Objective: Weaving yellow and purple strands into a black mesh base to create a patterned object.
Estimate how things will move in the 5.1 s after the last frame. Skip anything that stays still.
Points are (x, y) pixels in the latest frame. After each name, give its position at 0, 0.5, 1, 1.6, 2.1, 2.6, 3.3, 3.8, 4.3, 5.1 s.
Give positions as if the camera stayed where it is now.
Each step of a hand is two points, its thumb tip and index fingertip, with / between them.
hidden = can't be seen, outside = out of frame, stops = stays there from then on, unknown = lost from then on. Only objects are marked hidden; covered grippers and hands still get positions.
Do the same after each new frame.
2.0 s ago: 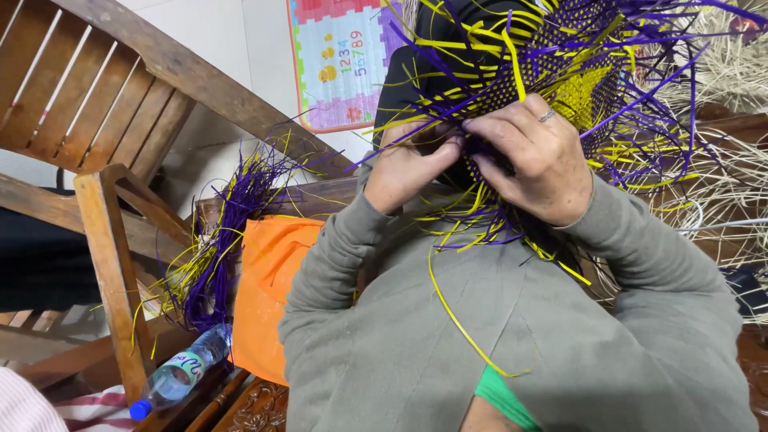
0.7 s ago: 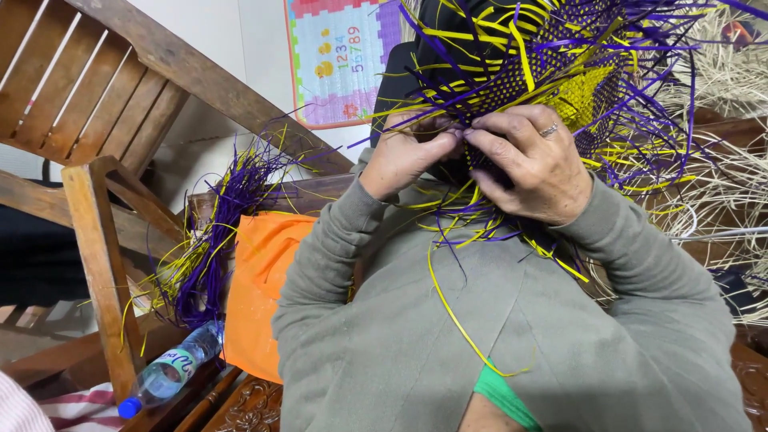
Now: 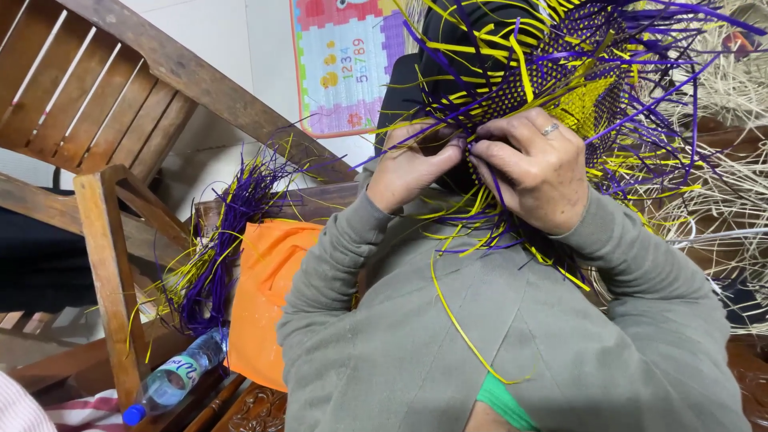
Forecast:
purple and yellow woven piece: (554, 94) (552, 99) (546, 109) (552, 97) stops
left hand: (465, 147)/(463, 142) (467, 144)/(468, 137) (463, 145)/(462, 141) (459, 144)/(459, 142) (460, 142)/(454, 160) (459, 145)/(459, 144) (462, 143)/(464, 148) stops
right hand: (471, 154)/(476, 150) (477, 130)/(483, 130) (649, 33)/(655, 44) (483, 143)/(473, 148) (468, 120)/(465, 124) (464, 128)/(456, 121) (467, 131)/(474, 135) (480, 139)/(476, 137) (471, 125)/(475, 121) (458, 129)/(465, 122)

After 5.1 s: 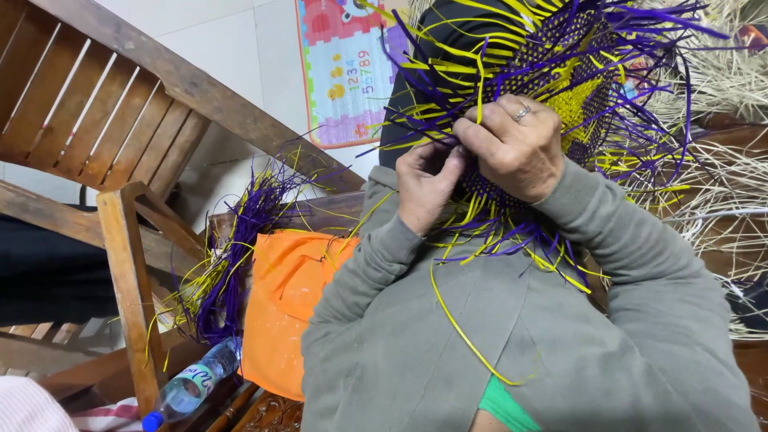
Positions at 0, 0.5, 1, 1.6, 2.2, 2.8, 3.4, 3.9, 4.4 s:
left hand: (465, 151)/(462, 151) (468, 143)/(458, 138) (467, 161)/(464, 145) (458, 137)/(454, 134) (450, 148)/(456, 153) (455, 149)/(459, 152) (457, 157)/(459, 157) (457, 147)/(459, 144) (458, 144)/(463, 140)
right hand: (452, 136)/(459, 129) (491, 179)/(485, 184) (471, 145)/(458, 131) (455, 178)/(439, 183) (467, 171)/(468, 160) (465, 163)/(461, 159) (448, 142)/(451, 136) (465, 146)/(465, 145) (475, 162)/(480, 169)

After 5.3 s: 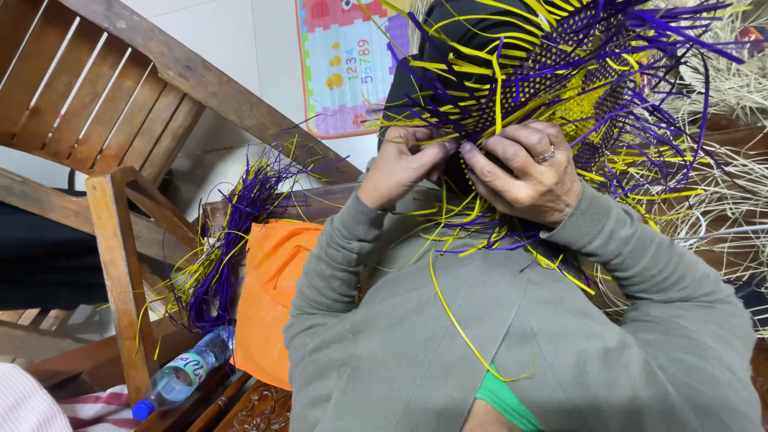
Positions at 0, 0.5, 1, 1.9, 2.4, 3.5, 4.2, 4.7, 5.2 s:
purple and yellow woven piece: (552, 101) (554, 100) (548, 101) (532, 107) (546, 100) (540, 96) (538, 95) (533, 94) (539, 90)
left hand: (456, 142)/(457, 155) (464, 148)/(463, 143) (456, 145)/(457, 144) (451, 141)/(453, 130) (451, 143)/(454, 126) (450, 144)/(449, 141) (454, 141)/(451, 137) (450, 143)/(455, 130) (457, 139)/(450, 136)
right hand: (470, 166)/(464, 150) (474, 167)/(467, 149) (517, 168)/(540, 74) (594, 51)/(582, 41) (461, 169)/(469, 163) (455, 149)/(462, 149) (490, 110)/(496, 114) (466, 156)/(450, 150) (454, 127)/(460, 126)

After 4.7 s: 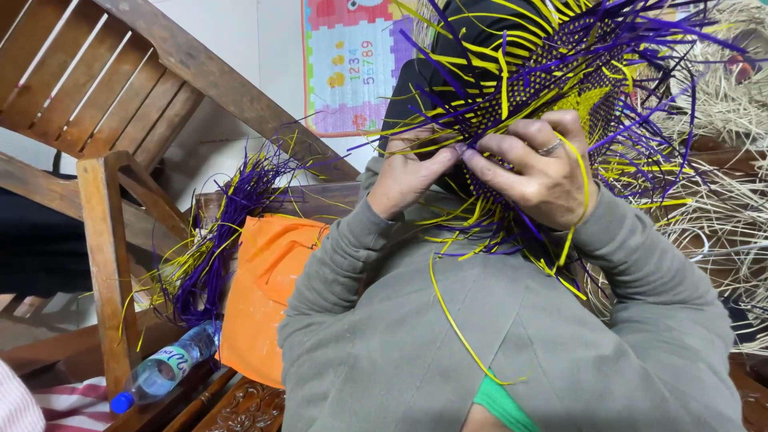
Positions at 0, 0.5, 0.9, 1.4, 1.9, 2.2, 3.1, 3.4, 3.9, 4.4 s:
purple and yellow woven piece: (550, 101) (555, 98) (555, 97) (554, 99) (560, 100) (565, 98) (573, 100) (567, 103) (568, 101) (562, 104)
left hand: (463, 145)/(468, 133) (470, 142)/(462, 139) (461, 144)/(465, 133) (468, 139)/(468, 135) (469, 130)/(468, 146) (473, 138)/(473, 135) (478, 143)/(469, 130) (487, 138)/(480, 126) (487, 135)/(482, 121) (478, 136)/(477, 124)
right hand: (481, 158)/(465, 151) (470, 129)/(475, 128) (472, 131)/(478, 129) (474, 131)/(473, 134) (485, 145)/(479, 147) (488, 149)/(480, 140) (481, 133)/(487, 136) (484, 116)/(474, 122) (495, 150)/(493, 152) (501, 143)/(495, 138)

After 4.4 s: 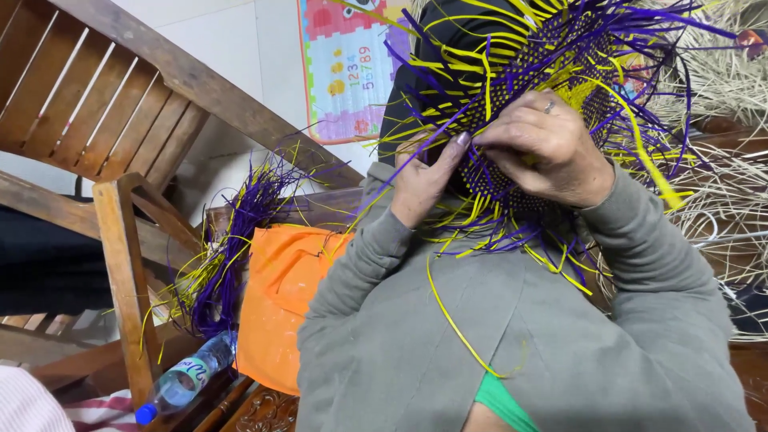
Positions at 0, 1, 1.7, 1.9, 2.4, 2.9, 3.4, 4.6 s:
purple and yellow woven piece: (545, 103) (545, 101) (536, 100) (536, 100) (536, 103) (534, 102) (529, 106) (548, 104)
left hand: (466, 139)/(464, 127) (465, 149)/(454, 145) (443, 150)/(448, 141) (447, 147)/(449, 138) (455, 153)/(454, 162) (458, 166)/(462, 160) (455, 146)/(459, 154) (456, 153)/(458, 160)
right hand: (485, 146)/(478, 142) (476, 144)/(478, 145) (455, 171)/(459, 160) (456, 174)/(457, 164) (465, 166)/(465, 155) (440, 164)/(448, 155) (465, 174)/(463, 170) (467, 164)/(464, 158)

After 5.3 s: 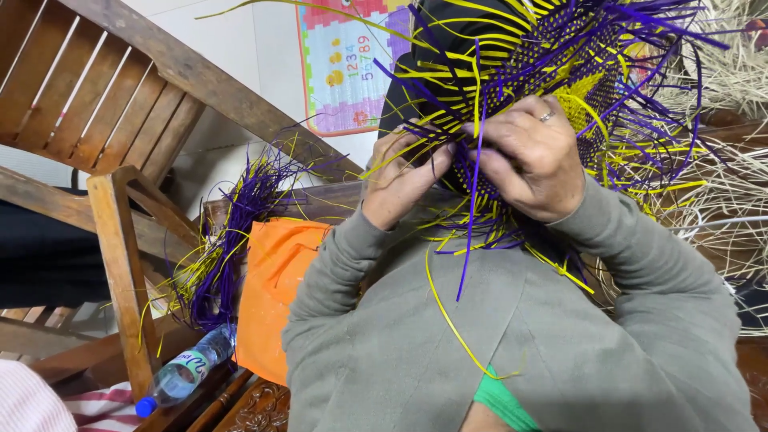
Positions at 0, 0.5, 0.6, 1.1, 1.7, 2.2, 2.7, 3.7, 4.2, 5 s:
left hand: (457, 141)/(451, 136) (448, 140)/(446, 141) (448, 138)/(446, 140) (459, 137)/(451, 135) (450, 137)/(451, 130) (442, 140)/(440, 143) (460, 127)/(455, 123) (453, 138)/(453, 137) (457, 125)/(451, 119) (454, 129)/(450, 129)
right hand: (478, 152)/(466, 128) (465, 152)/(470, 141) (460, 148)/(460, 145) (461, 133)/(470, 134) (513, 135)/(510, 124) (454, 155)/(448, 155) (461, 119)/(463, 128) (457, 130)/(456, 121) (476, 139)/(465, 141) (461, 114)/(461, 114)

